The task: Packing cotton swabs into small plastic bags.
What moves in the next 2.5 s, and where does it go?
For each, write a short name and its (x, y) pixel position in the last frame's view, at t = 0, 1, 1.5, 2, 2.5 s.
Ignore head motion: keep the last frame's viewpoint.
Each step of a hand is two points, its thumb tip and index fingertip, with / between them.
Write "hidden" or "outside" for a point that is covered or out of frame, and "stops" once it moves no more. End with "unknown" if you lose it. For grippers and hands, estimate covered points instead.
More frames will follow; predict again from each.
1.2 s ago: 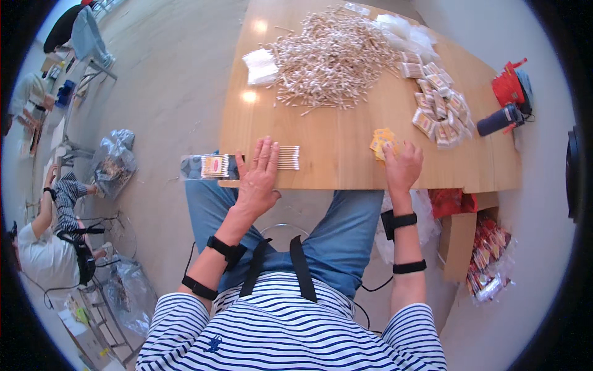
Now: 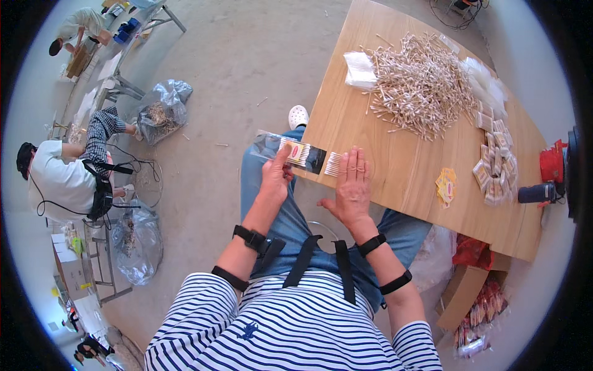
row of cotton swabs: (337, 165) (321, 165) (313, 164) (316, 164) (317, 161)
left hand: (285, 148)/(287, 155) (286, 139)/(289, 143) stops
right hand: (322, 203)/(347, 155) (296, 181)/(312, 147) (301, 184)/(322, 149) (303, 185)/(333, 149) (305, 171)/(332, 145)

